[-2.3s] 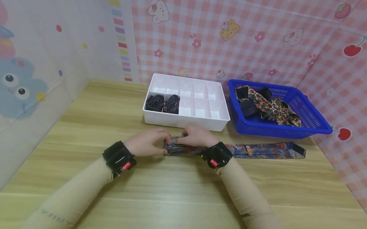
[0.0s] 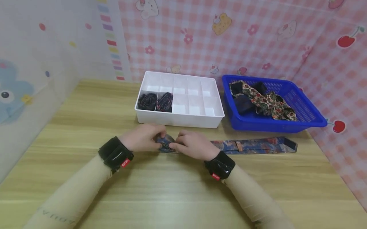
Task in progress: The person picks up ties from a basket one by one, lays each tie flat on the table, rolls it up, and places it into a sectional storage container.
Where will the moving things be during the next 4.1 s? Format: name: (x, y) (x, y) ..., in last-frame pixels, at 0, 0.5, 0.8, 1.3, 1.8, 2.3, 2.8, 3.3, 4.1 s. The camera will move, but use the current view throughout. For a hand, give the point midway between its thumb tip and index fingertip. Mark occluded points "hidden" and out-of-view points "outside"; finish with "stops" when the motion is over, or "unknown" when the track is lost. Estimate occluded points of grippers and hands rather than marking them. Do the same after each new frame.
blue patterned tie: (229, 146) (234, 146) (236, 146) (235, 146) (234, 145) (235, 147) (242, 145) (236, 147) (202, 150)
left hand: (161, 141) (173, 142) (176, 149) (178, 150) (175, 147) (182, 143) (187, 153) (182, 148) (193, 151)
right hand: (174, 146) (184, 141) (187, 140) (184, 140) (184, 144) (183, 144) (197, 143) (191, 144) (201, 145)

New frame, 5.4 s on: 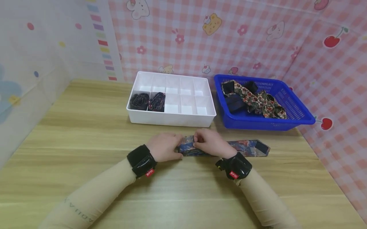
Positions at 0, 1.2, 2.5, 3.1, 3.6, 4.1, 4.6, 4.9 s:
blue patterned tie: (189, 147) (198, 151) (190, 150) (182, 146) (178, 143) (179, 146) (175, 145) (174, 146)
left hand: (181, 149) (190, 151) (190, 138) (177, 144) (170, 146) (170, 147) (169, 143) (173, 146)
right hand: (194, 142) (195, 144) (187, 147) (181, 144) (181, 145) (190, 150) (177, 142) (179, 146)

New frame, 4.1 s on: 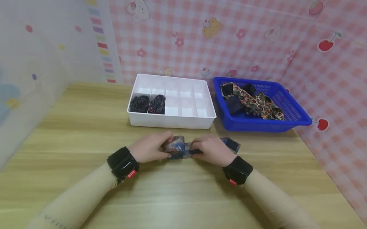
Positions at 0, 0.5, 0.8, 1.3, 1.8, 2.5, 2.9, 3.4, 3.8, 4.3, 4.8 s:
blue patterned tie: (180, 148) (176, 147) (175, 148) (173, 149) (176, 149) (187, 148) (196, 147) (197, 144) stops
left hand: (171, 149) (170, 145) (174, 148) (172, 150) (173, 147) (182, 139) (191, 143) (193, 149) (194, 150) (191, 150) (189, 146)
right hand: (190, 151) (178, 143) (180, 147) (179, 150) (181, 146) (189, 143) (196, 144) (199, 142) (199, 140) (199, 136) (202, 140)

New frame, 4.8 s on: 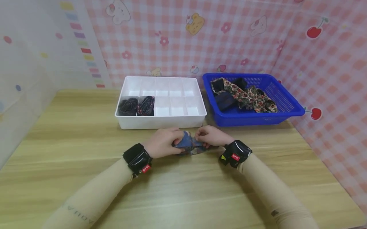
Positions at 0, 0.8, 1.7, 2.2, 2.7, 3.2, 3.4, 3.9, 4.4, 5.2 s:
blue patterned tie: (189, 143) (183, 146) (176, 147) (186, 145) (200, 145) (197, 147) (199, 150) (192, 151) (191, 150) (180, 146)
left hand: (179, 146) (177, 148) (169, 147) (177, 141) (197, 148) (193, 144) (195, 146) (187, 152) (188, 150) (183, 146)
right hand: (195, 138) (185, 140) (180, 145) (191, 137) (203, 145) (201, 152) (198, 155) (199, 145) (198, 152) (197, 144)

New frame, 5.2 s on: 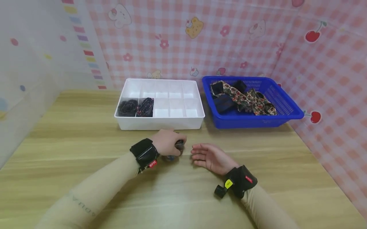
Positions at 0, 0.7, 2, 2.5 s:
blue patterned tie: (178, 147) (167, 107) (162, 111) (162, 111)
cream, green and red floral tie: (248, 100) (248, 100) (236, 97) (227, 93)
left hand: (180, 147) (168, 103) (111, 112) (112, 115)
right hand: (195, 145) (196, 146) (241, 108) (229, 102)

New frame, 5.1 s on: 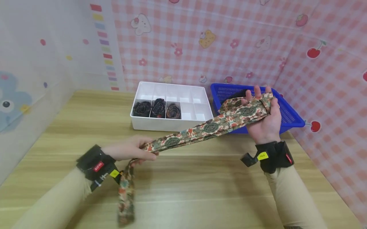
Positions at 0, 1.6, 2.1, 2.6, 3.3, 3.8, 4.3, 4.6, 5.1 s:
cream, green and red floral tie: (206, 129) (195, 149) (193, 149) (204, 150) (207, 149) (208, 150) (209, 149) (214, 149) (217, 150)
left hand: (158, 154) (107, 149) (98, 141) (121, 126) (129, 145) (123, 148) (125, 140) (140, 136) (144, 150)

